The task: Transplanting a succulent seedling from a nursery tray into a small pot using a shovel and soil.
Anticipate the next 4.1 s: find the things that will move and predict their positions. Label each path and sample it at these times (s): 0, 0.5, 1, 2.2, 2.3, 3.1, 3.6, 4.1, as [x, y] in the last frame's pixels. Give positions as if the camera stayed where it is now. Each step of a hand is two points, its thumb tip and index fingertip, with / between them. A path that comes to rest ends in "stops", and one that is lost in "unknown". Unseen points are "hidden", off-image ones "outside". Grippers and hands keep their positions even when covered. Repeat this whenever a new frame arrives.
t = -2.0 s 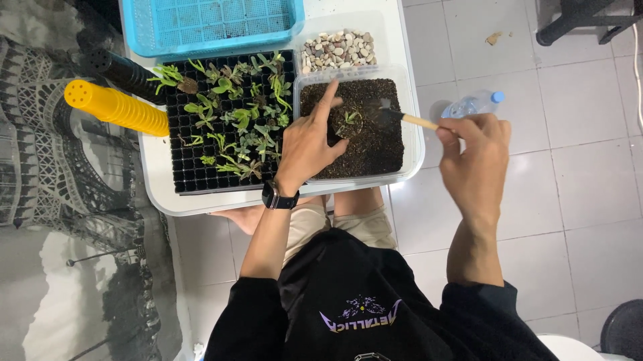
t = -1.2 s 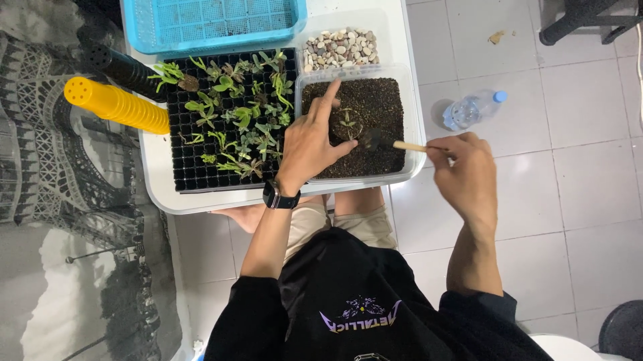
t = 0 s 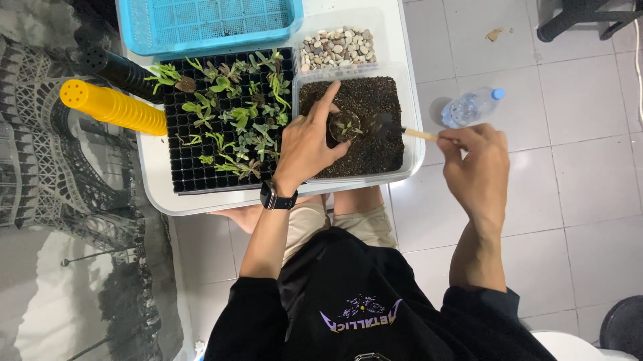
small black shovel with wooden handle: [411, 132] [416, 118] [408, 137] [394, 153] [396, 153] [390, 151] [395, 150] [396, 149]
left hand: [346, 148]/[338, 82] [349, 151]/[339, 79] [325, 140]/[328, 87] [318, 110]/[332, 96] [334, 108]/[330, 103] [322, 103]/[325, 92] [312, 133]/[338, 95] [347, 156]/[338, 92]
right hand: [443, 143]/[443, 139] [452, 133]/[450, 127] [437, 162]/[434, 152] [417, 182]/[416, 172] [411, 187]/[413, 173] [410, 183]/[405, 171] [416, 182]/[410, 169] [417, 181]/[413, 167]

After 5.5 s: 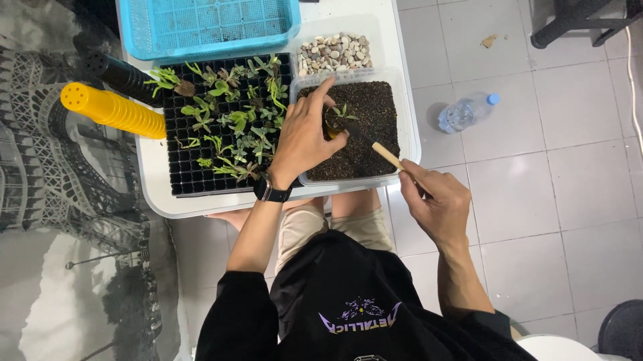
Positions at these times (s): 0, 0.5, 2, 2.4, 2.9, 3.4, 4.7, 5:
small black shovel with wooden handle: [381, 149] [380, 140] [387, 146] [391, 145] [396, 139] [387, 147] [395, 147] [388, 152]
left hand: [345, 138]/[332, 80] [350, 139]/[331, 76] [354, 138]/[334, 72] [351, 140]/[332, 75] [340, 149]/[338, 79] [342, 148]/[336, 80] [359, 139]/[324, 82] [359, 139]/[325, 83]
right hand: [404, 174]/[403, 165] [405, 164]/[405, 154] [415, 171]/[408, 161] [419, 169]/[412, 159] [423, 166]/[416, 156] [416, 171]/[409, 161] [426, 170]/[419, 163] [420, 173]/[415, 165]

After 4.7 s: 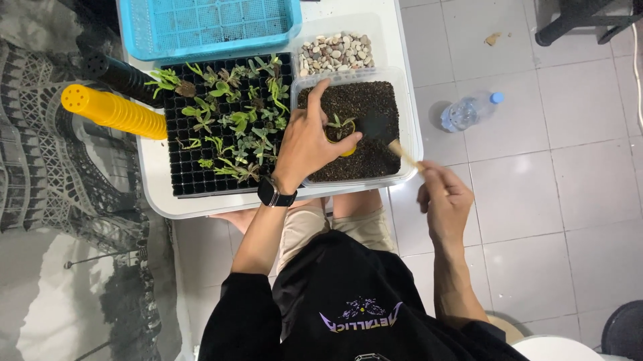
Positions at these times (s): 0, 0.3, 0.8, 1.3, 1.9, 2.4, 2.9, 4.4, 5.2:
small black shovel with wooden handle: [397, 148] [390, 153] [403, 143] [384, 154] [390, 151] [387, 152] [388, 150] [395, 145] [393, 145]
small yellow pot with succulent seedling: [342, 132] [341, 132] [341, 128] [340, 129] [338, 125] [342, 121] [344, 116] [341, 120] [346, 116]
left hand: [360, 140]/[326, 83] [360, 140]/[327, 83] [357, 141]/[328, 84] [359, 137]/[331, 84] [359, 135]/[332, 98] [358, 135]/[328, 83] [363, 136]/[339, 82] [361, 139]/[344, 108] [358, 135]/[346, 102]
right hand: [429, 172]/[421, 164] [423, 174]/[417, 167] [434, 169]/[427, 159] [418, 176]/[409, 168] [425, 175]/[416, 165] [423, 177]/[411, 164] [423, 176]/[411, 163] [425, 174]/[417, 160] [429, 170]/[417, 158]

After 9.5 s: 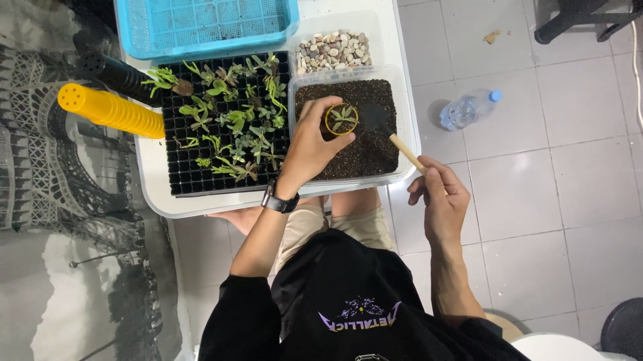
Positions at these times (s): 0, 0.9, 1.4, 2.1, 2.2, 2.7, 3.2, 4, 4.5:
left hand: [353, 136]/[339, 100] [315, 119]/[319, 106] [314, 136]/[333, 107] [342, 116]/[342, 115] [342, 114]/[344, 114] [342, 112]/[344, 113] stops

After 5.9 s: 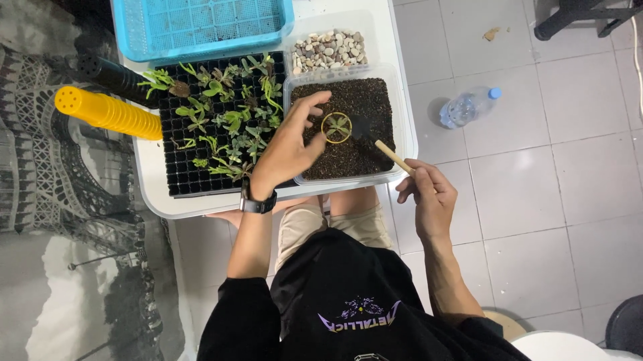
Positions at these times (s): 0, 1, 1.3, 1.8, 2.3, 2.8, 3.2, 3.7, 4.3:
small black shovel with wooden handle: [383, 147] [398, 137] [395, 140] [380, 147] [385, 144] [382, 145] [380, 148] [388, 143] [378, 147]
left hand: [325, 137]/[329, 94] [350, 149]/[328, 87] [343, 144]/[328, 86] [347, 144]/[327, 85] [348, 144]/[331, 88] [349, 147]/[332, 90] [346, 149]/[337, 93] [345, 145]/[338, 94] [348, 148]/[335, 83]
right hand: [421, 169]/[408, 159] [429, 169]/[422, 152] [430, 170]/[417, 161] [415, 172]/[401, 164] [422, 170]/[408, 161] [420, 171]/[406, 162] [417, 172]/[403, 163] [423, 170]/[409, 160] [417, 169]/[403, 161]

